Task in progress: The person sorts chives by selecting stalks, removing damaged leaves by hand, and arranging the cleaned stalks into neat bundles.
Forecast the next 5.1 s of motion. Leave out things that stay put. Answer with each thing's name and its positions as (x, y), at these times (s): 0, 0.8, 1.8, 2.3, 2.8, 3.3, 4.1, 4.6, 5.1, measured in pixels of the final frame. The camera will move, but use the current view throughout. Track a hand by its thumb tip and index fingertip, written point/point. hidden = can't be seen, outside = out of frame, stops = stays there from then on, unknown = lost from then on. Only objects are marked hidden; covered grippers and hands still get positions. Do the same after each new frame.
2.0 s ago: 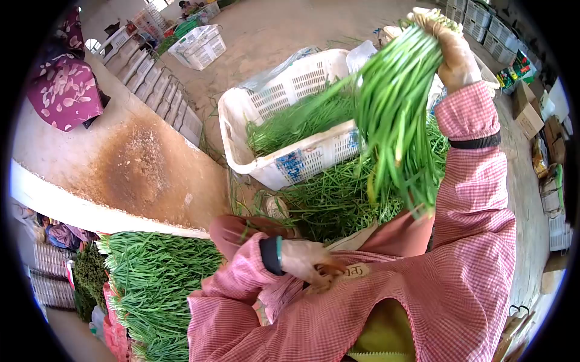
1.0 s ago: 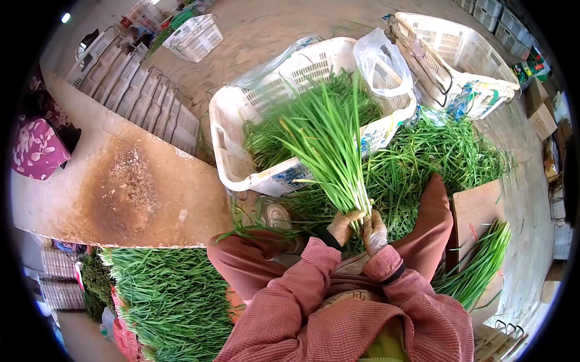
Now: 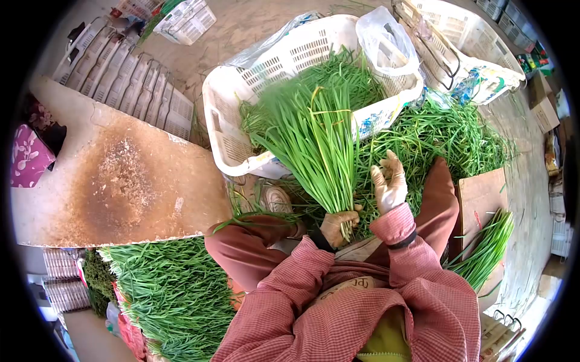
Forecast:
large bunch of green chives: (317, 156) (321, 155) (319, 159) (321, 157) (315, 150) (309, 146) (307, 150) (309, 151) (315, 141)
yellowed chive leaves: hidden hidden hidden hidden hidden (369, 74) (411, 157) (354, 158) (512, 139)
left hand: (353, 212)/(357, 204) (350, 201)/(358, 198) (339, 211)/(346, 208) (346, 208)/(355, 202) (339, 209)/(347, 209) (319, 215)/(327, 211) (342, 203)/(348, 188) (345, 205)/(354, 196) (342, 205)/(351, 193)
right hand: (368, 171)/(381, 155) (393, 206)/(386, 206) (347, 188)/(347, 185) (369, 236)/(364, 236) (351, 223)/(348, 222) (376, 71)/(377, 71) (441, 138)/(428, 132) (369, 146)/(353, 146) (429, 140)/(424, 135)

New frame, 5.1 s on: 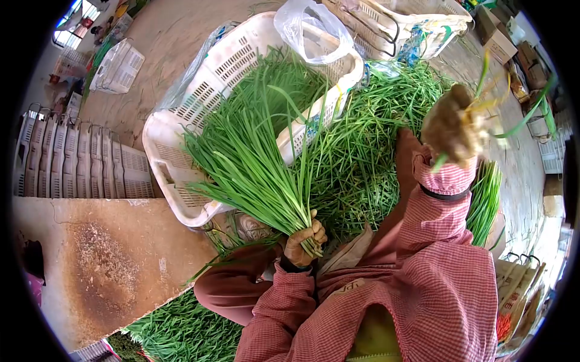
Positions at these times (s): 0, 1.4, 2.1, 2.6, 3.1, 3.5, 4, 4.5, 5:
large bunch of green chives: (258, 172) (257, 169) (252, 193) (255, 185) (254, 180) stops
left hand: (309, 229)/(314, 212) (308, 233)/(310, 213) (309, 243)/(308, 228) (313, 235)/(320, 229) (310, 236)/(311, 230) (309, 237)/(312, 233) (306, 234)/(315, 235) (309, 238)/(311, 233) (303, 239)/(297, 232)
right hand: (383, 134)/(376, 128) (314, 157)/(317, 162) (344, 164)/(333, 162) (291, 203)/(285, 188) (275, 207)/(267, 191) (267, 204)/(268, 196) (272, 204)/(273, 196) (295, 188)/(293, 181) (292, 129)/(293, 130)

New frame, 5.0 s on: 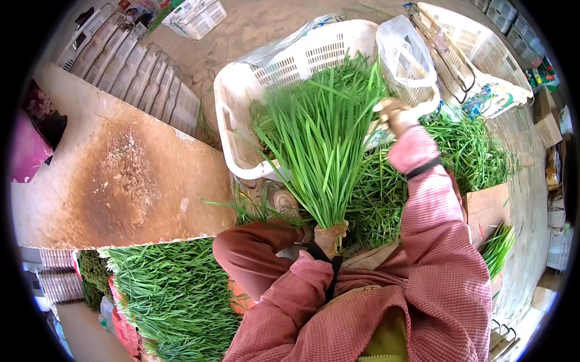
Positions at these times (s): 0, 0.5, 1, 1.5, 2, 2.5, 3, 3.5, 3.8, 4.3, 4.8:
large bunch of green chives: (322, 156) (318, 157) (318, 157) (322, 163) (298, 212) (325, 222) (351, 227) (357, 237) (270, 227) (185, 212) (236, 229)
left hand: (343, 227)/(341, 218) (343, 226)/(342, 218) (341, 225)/(338, 217) (340, 234)/(337, 224) (312, 296)/(311, 276) (315, 307)/(315, 289) (336, 308)/(340, 297) (352, 275)/(324, 217) (307, 242)/(311, 202) (217, 229)/(212, 200) (275, 283)/(271, 243)
right hand: (377, 126)/(376, 127) (351, 145)/(350, 130) (358, 121)/(356, 126) (333, 219)/(341, 197) (443, 134)/(448, 129) (403, 155)/(400, 152) (348, 282)/(319, 276) (333, 250)/(330, 202) (265, 265)/(239, 174) (223, 246)/(223, 204) (292, 266)/(327, 153)

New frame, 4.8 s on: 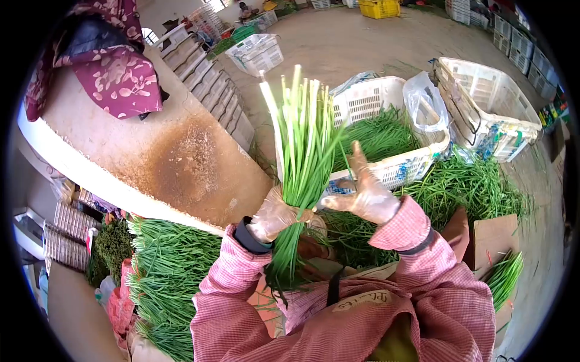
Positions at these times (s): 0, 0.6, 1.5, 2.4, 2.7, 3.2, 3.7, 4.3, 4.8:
large bunch of green chives: (299, 176) (335, 271) (337, 272) (336, 271) (339, 270) (345, 257) (373, 256) (366, 257) (351, 261)
left hand: (314, 215)/(316, 194) (331, 313)/(342, 290) (342, 307)/(342, 289) (332, 302)/(337, 287) (335, 298)/(342, 286) (347, 292)/(344, 270) (363, 277)/(349, 249) (353, 276)/(340, 252) (346, 290)/(350, 270)
right hand: (327, 202)/(353, 147) (411, 206)/(411, 187) (376, 250)/(372, 241) (427, 198)/(430, 192) (382, 247)/(395, 209) (391, 228)/(369, 234) (407, 204)/(389, 204) (424, 212)/(438, 198) (430, 198)/(442, 191)

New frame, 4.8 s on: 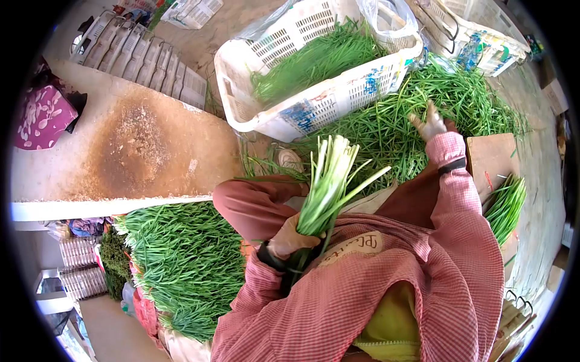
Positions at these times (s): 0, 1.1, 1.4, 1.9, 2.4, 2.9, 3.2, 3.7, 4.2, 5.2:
large bunch of green chives: (322, 204) (336, 178) (341, 180) (348, 188) (359, 184) (349, 190) (351, 195) (339, 211) (255, 85) (303, 140)
left hand: (322, 241)/(324, 214) (336, 213)/(348, 191) (346, 211)/(354, 187) (359, 215)/(362, 193) (363, 219)/(370, 194) (322, 190)/(335, 148) (336, 182)/(346, 176) (363, 184)/(379, 175) outside (350, 214)/(348, 213)
right hand: (410, 112)/(423, 103) (397, 86)/(375, 80) (367, 150)/(364, 130) (365, 152)/(367, 140) (402, 162)/(378, 125) (355, 148)/(351, 125) (353, 147)/(344, 125) (334, 162)/(317, 120) (384, 184)/(383, 182) (375, 165)/(372, 156)

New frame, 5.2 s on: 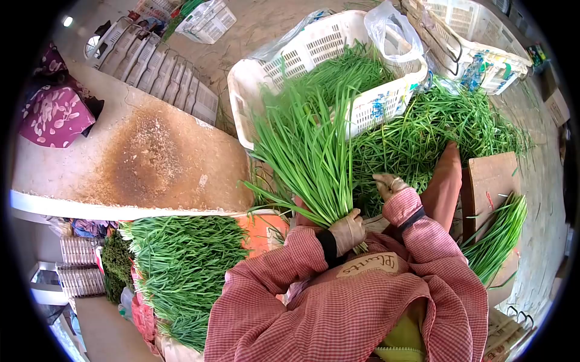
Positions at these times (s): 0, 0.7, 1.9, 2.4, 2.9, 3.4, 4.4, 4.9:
large bunch of green chives: (311, 163) (302, 164) (310, 166) (304, 159) (343, 71) (391, 133) (359, 160) (338, 160)
left hand: (354, 234)/(352, 234) (351, 235)/(350, 233) (352, 239)/(348, 237) (366, 215)/(372, 213) outside (347, 41)/(338, 25) (296, 88)/(286, 73) (251, 103)/(239, 87)
right hand: (379, 188)/(377, 179) (448, 140)/(449, 131) (419, 173)/(420, 167) (369, 130)/(344, 103) (487, 186)/(486, 183) (438, 146)/(435, 138) (415, 188)/(412, 178) (435, 255)/(424, 238)

